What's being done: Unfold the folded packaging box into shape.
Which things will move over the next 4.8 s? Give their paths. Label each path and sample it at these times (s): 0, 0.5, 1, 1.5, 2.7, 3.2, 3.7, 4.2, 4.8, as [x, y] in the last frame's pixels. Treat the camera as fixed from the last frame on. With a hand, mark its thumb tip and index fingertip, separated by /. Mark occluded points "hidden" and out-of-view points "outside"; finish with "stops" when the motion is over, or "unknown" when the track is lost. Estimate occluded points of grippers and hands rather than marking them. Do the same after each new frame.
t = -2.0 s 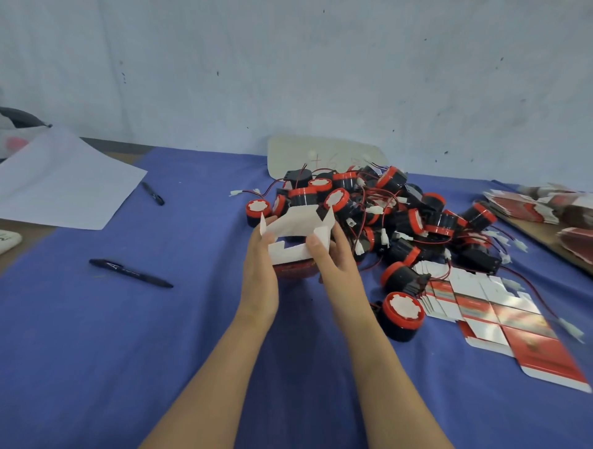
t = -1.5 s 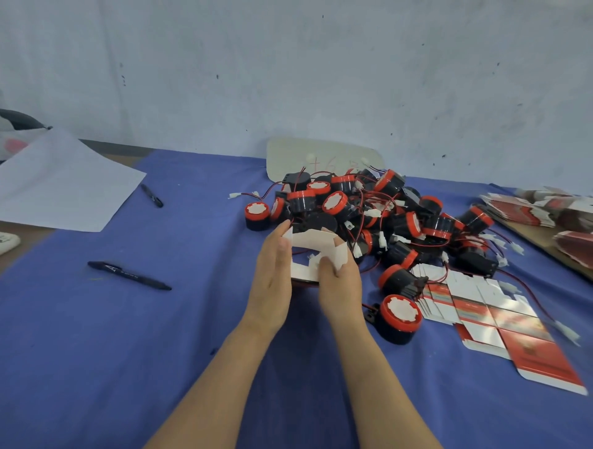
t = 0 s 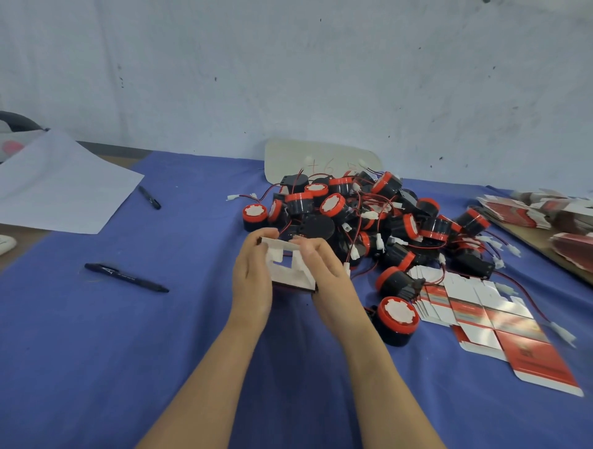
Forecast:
red and white packaging box: [290, 265] [286, 267] [291, 275] [296, 284] [281, 258] [283, 269] [296, 268] [297, 243] [291, 261]
left hand: [263, 246]/[279, 231] [244, 235]/[277, 243] [257, 237]/[284, 241] [257, 225]/[287, 234] [265, 247]/[269, 253] [243, 257]/[247, 251] [286, 252]/[283, 260] [283, 224]/[290, 223] [272, 229]/[294, 241]
right hand: [296, 246]/[285, 250] [278, 262]/[284, 252] [287, 251]/[283, 250] [292, 267]/[286, 251] [261, 285]/[260, 282] [306, 257]/[303, 243] [311, 266]/[312, 280] [298, 253]/[287, 286] [309, 250]/[298, 233]

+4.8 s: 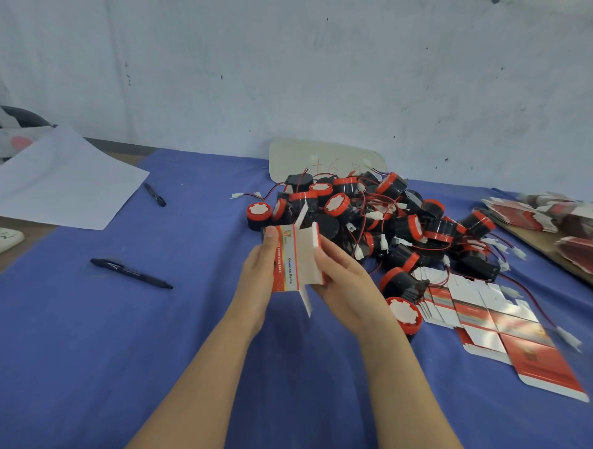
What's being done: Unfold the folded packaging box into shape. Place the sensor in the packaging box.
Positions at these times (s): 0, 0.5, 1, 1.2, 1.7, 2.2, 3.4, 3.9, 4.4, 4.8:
red and white packaging box: [296, 260] [289, 256] [288, 259] [293, 259] [296, 261] [305, 264] [293, 252] [282, 236] [320, 266] [309, 271]
round red and black wired sensor: [404, 316] [404, 316] [404, 316] [404, 316] [404, 316] [404, 316] [404, 316] [404, 316] [384, 313] [394, 223]
left hand: [277, 228]/[298, 240] [266, 227]/[283, 231] [278, 231]/[274, 237] [272, 229]/[281, 235] [272, 227]/[309, 232] [283, 229]/[317, 232] [258, 223]/[292, 219] [250, 214]/[278, 210] [319, 286]/[307, 263] [307, 299]/[295, 265]
right hand: [313, 249]/[302, 232] [284, 252]/[279, 237] [304, 243]/[303, 277] [316, 242]/[313, 273] [310, 258]/[298, 271] [342, 253]/[337, 254] [340, 239]/[320, 256] [369, 233]/[363, 237] [364, 310]/[370, 288] [409, 191]/[391, 202]

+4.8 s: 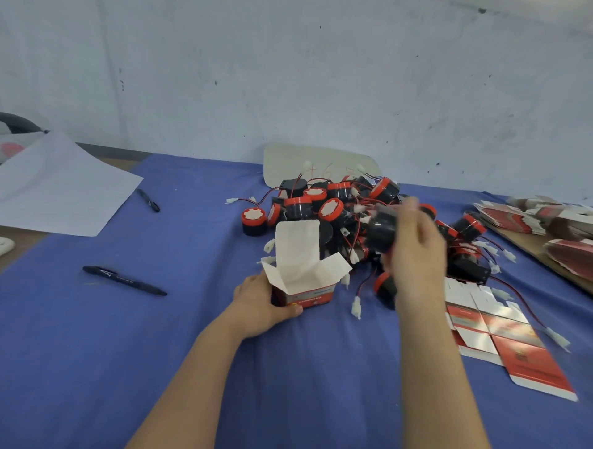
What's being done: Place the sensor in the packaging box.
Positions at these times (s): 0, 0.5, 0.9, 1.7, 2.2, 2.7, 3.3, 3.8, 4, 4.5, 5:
red and white packaging box: [304, 276] [288, 277] [298, 275] [306, 280] [304, 282] stops
round red and black wired sensor: [385, 231] [300, 268] [298, 282] stops
left hand: [302, 304]/[290, 270] [303, 300]/[294, 278] [306, 301]/[297, 278] [298, 274]/[290, 261] stops
right hand: [400, 197]/[383, 207] [281, 264]/[306, 247] [303, 266]/[309, 279] [354, 242]/[372, 235] [306, 251]/[306, 260] [338, 271]/[314, 265] [328, 266]/[314, 263] [325, 263]/[326, 235] [327, 262]/[330, 237] [332, 269]/[321, 256] [326, 270]/[317, 266]

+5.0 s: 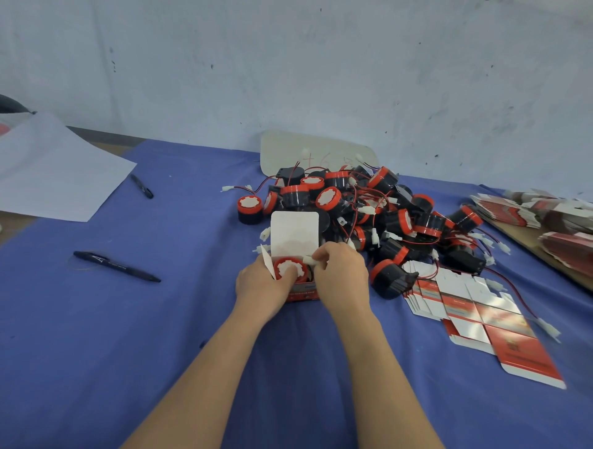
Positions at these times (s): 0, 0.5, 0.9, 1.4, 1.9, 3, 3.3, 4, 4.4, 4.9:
left hand: [292, 263]/[283, 249] [294, 263]/[284, 250] [294, 263]/[284, 250] [294, 264]/[283, 248] [294, 260]/[282, 249] [292, 263]/[264, 238] [296, 256]/[276, 231] [272, 267]/[287, 260] [301, 280]/[303, 259] [296, 261]/[298, 248]
right hand: [323, 259]/[313, 255] [317, 259]/[314, 250] [318, 260]/[311, 258] [317, 271]/[309, 265] [307, 258]/[303, 248] [359, 251]/[348, 239] [319, 252]/[308, 262] [309, 277]/[300, 258] [308, 279]/[305, 251] [311, 261]/[302, 253]

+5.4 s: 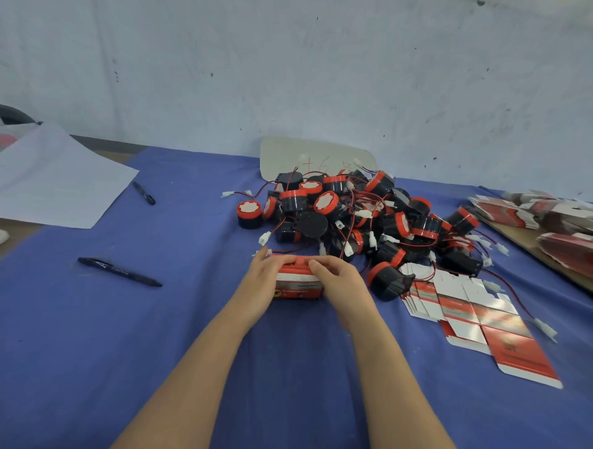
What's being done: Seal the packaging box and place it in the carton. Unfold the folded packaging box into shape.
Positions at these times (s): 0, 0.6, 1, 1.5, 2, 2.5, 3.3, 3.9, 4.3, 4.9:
red and white packaging box: [297, 279] [297, 274] [295, 270] [383, 222] hidden hidden hidden hidden hidden hidden
red and white packaging box: [485, 320] [485, 320] [485, 320] [485, 320] [485, 320] [485, 320] [473, 312] [389, 227] [270, 225] [292, 241]
left hand: [288, 257]/[305, 248] [281, 270]/[289, 248] [274, 261]/[268, 238] [363, 211]/[353, 187] unknown
right hand: [310, 259]/[304, 259] [316, 257]/[310, 251] [314, 262]/[320, 250] [402, 223]/[410, 205] unknown

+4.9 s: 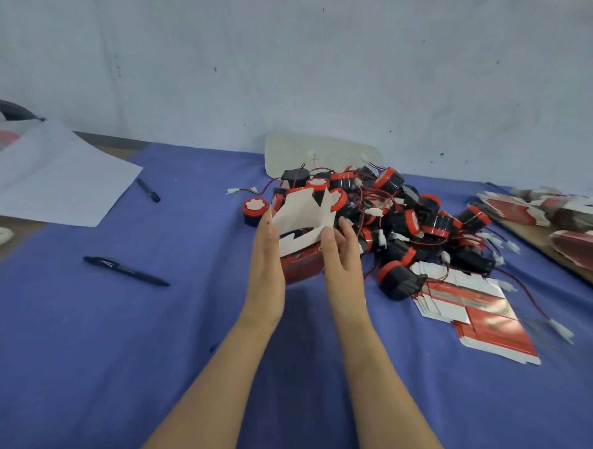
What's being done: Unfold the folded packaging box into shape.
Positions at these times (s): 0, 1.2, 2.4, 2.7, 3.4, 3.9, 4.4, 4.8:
red and white packaging box: [302, 240] [307, 264] [296, 298] [311, 303] [312, 244] [310, 256] [299, 250] [293, 246]
left hand: [275, 222]/[282, 205] [288, 228]/[294, 226] [286, 225]/[289, 235] [302, 236]/[314, 243] [287, 231]/[300, 225] [285, 230]/[300, 220] [268, 225]/[280, 209] [286, 234]/[282, 251]
right hand: [322, 231]/[332, 213] [330, 233]/[309, 253] [306, 248]/[294, 255] [310, 276]/[299, 264] [327, 230]/[321, 220] [303, 244]/[305, 237] [305, 237]/[307, 230] [276, 285]/[275, 265]

